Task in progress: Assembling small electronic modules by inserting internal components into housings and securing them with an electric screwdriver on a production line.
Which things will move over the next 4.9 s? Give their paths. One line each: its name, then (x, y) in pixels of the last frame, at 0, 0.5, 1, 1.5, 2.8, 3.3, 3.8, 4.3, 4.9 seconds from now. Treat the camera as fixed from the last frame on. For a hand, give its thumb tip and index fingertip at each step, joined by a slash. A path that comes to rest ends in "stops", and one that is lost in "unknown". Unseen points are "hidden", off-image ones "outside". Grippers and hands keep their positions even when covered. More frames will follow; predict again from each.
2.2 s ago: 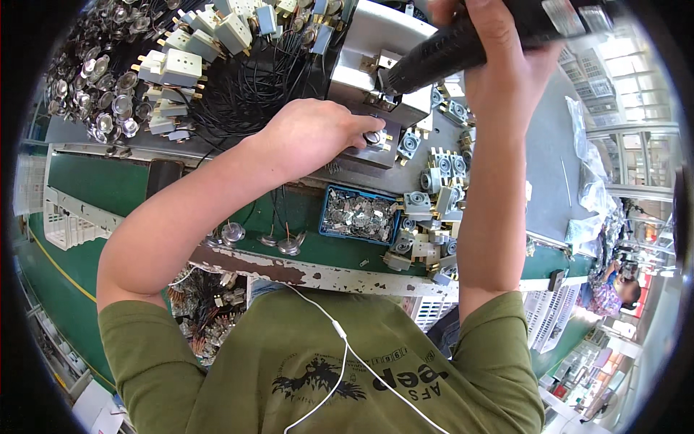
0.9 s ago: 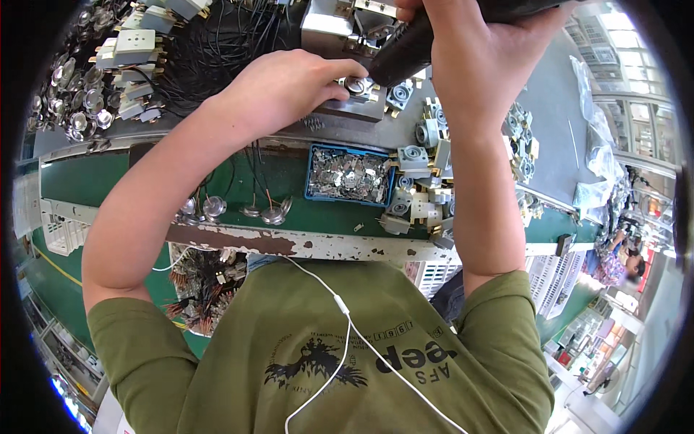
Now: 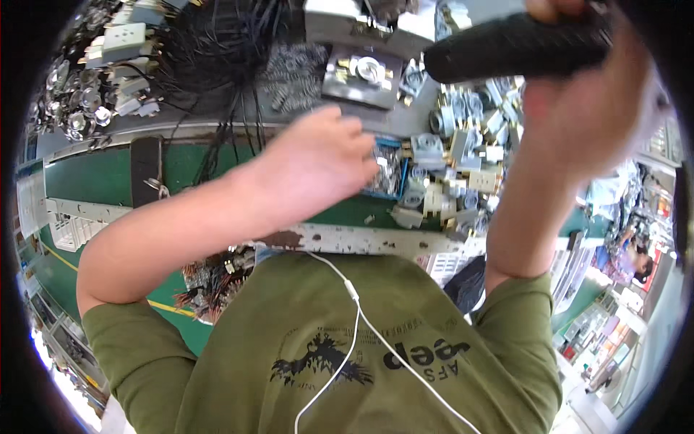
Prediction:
black electric screwdriver: (531, 46) outside outside outside (419, 17) (377, 1) (380, 7) (375, 7) (399, 1)
left hand: (345, 169)/(351, 165) (353, 172)/(357, 164) (354, 174)/(359, 167) (350, 172)/(356, 166) (335, 87)/(334, 76) (340, 82)/(334, 59) (346, 86)/(341, 63) (345, 88)/(341, 67) (351, 85)/(349, 63)

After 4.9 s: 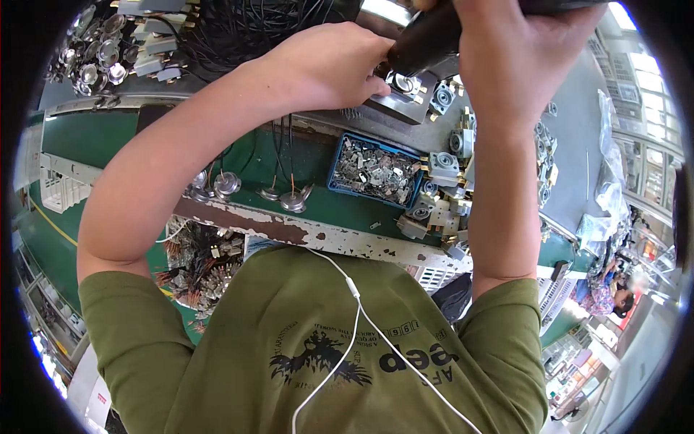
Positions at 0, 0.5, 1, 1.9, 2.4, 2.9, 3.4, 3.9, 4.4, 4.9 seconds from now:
black electric screwdriver: (450, 24) (586, 53) (466, 8) stops
grey module with metal cap: (404, 84) (397, 111) outside hidden hidden hidden hidden hidden hidden hidden
grey housing with brass terminals: hidden hidden (503, 75) (469, 124) (397, 82) (403, 85) stops
round metal disc with black lead: (293, 201) (293, 201) (293, 201) (293, 201) (293, 201) (293, 201) (359, 239) (392, 234) (421, 229) (451, 175)
small coil spring: hidden hidden hidden (308, 67) (303, 35) (302, 42) hidden hidden hidden hidden
left hand: (376, 91)/(377, 69) (376, 116)/(397, 97) outside (286, 85)/(287, 81) (299, 47)/(306, 31) (288, 50)/(308, 25) (319, 56)/(332, 43) (395, 80)/(403, 71) (387, 79)/(394, 74) (371, 148)/(386, 131)
right hand: outside (594, 1)/(606, 15) (500, 70)/(502, 53) (459, 141)/(484, 98) (409, 103)/(403, 76) (310, 195)/(313, 106) (343, 205)/(317, 190) (413, 178)/(406, 156) (404, 190)/(398, 164) (428, 181)/(430, 123)

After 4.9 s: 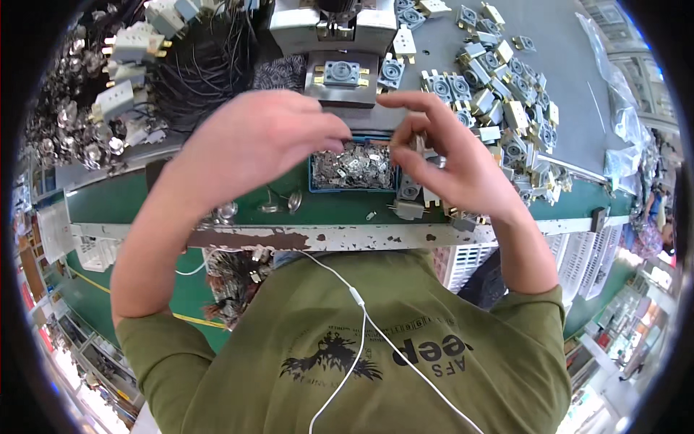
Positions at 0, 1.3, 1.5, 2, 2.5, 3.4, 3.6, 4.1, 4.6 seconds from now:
black electric screwdriver: (338, 5) (338, 5) (338, 5) (338, 5) (338, 5) outside outside outside outside
grey housing with brass terminals: (342, 74) (342, 74) (342, 74) (342, 74) (342, 74) (354, 81) stops
round metal disc with black lead: (419, 146) (357, 110) (367, 115) (354, 150) (354, 148) (349, 76) stops
left hand: (328, 145)/(338, 125) (304, 133)/(314, 122) (309, 141)/(311, 121) (332, 159)/(314, 141) (331, 161)/(346, 135) (338, 89)/(347, 68) (340, 87)/(348, 67) (339, 89)/(345, 70) (330, 85)/(344, 69)
right hand: (401, 159)/(384, 102) (375, 102)/(354, 91) (370, 135)/(356, 100) (369, 170)/(350, 133) (378, 107)/(363, 49) unknown

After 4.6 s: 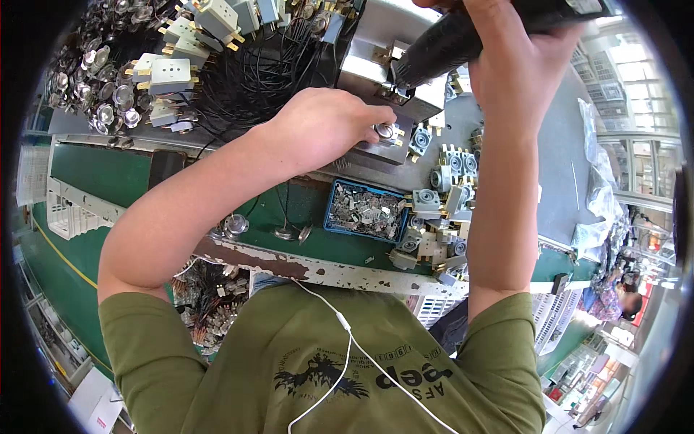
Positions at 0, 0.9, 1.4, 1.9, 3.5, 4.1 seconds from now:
black electric screwdriver: (488, 24) (514, 87) (505, 89) (491, 92) (534, 46) (526, 40)
left hand: (362, 132)/(377, 121) (368, 136)/(383, 115) (373, 138)/(380, 117) (374, 136)/(383, 115) (359, 218)/(371, 212) (362, 217)/(370, 209)
right hand: outside (492, 22)/(511, 6) (482, 24)/(496, 33) (458, 30)/(482, 32) outside/(541, 8) outside

